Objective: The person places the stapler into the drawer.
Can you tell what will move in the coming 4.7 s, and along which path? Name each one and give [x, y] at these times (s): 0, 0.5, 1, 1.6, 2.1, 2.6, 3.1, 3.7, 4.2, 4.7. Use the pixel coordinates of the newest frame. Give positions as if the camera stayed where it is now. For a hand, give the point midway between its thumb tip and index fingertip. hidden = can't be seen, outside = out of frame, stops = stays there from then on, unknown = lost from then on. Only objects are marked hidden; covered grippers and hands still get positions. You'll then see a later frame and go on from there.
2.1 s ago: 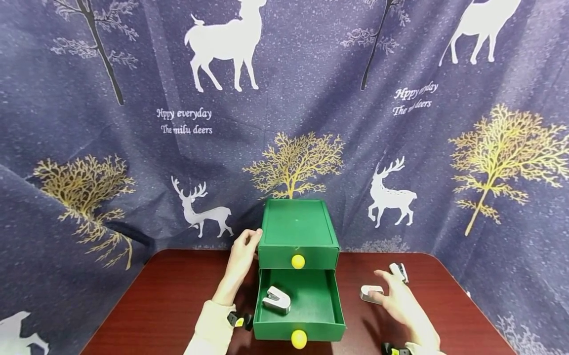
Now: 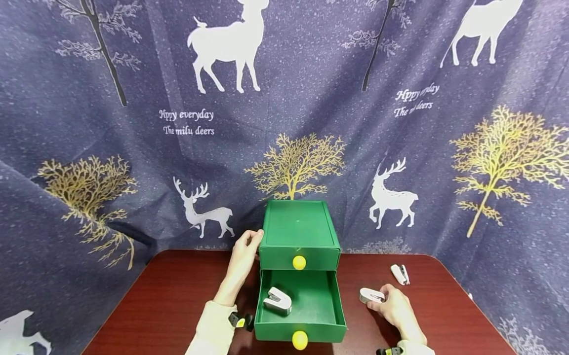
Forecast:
small white stapler: [373, 296] [377, 292] [382, 282] [368, 275] [349, 279] [330, 284] [312, 286] [306, 286] [303, 288] [298, 289]
right hand: [375, 304] [378, 299] [384, 285] [370, 281] [351, 286] [331, 290] [314, 291] [307, 291] [302, 290] [300, 296]

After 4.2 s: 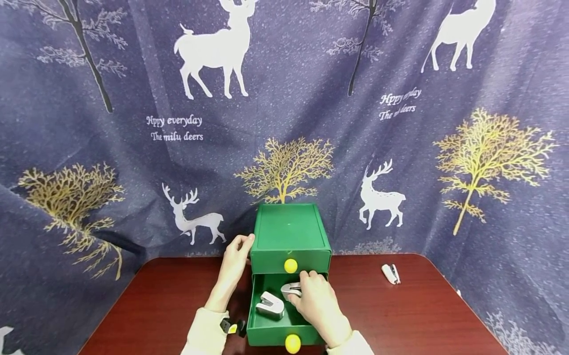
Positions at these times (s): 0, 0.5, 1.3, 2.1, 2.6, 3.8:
right hand: [294, 292] [292, 299] [289, 299] [320, 303] [360, 310] [392, 279]

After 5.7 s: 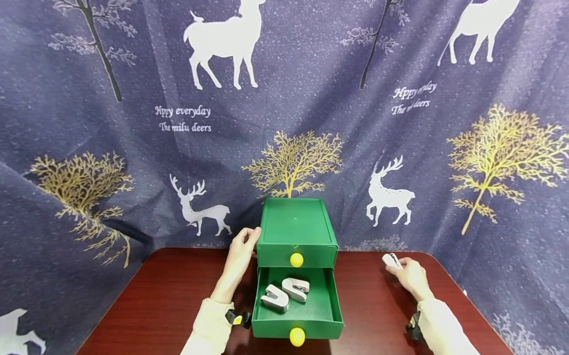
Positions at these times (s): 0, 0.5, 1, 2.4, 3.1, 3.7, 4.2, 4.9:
small white stapler: [392, 262] [389, 260] [382, 260] [346, 276] [324, 295] [314, 312] [313, 314] [307, 307]
right hand: [393, 267] [389, 265] [382, 264] [345, 282] [322, 300] [315, 315] [317, 318] [310, 306]

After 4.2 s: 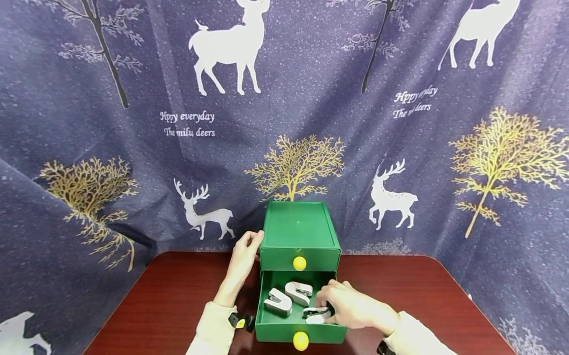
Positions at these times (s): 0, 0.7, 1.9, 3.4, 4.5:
green drawer with yellow knob: [300, 309] [300, 309] [300, 308] [299, 291] hidden
right hand: [321, 321] [313, 309] [300, 344] [296, 315] unknown

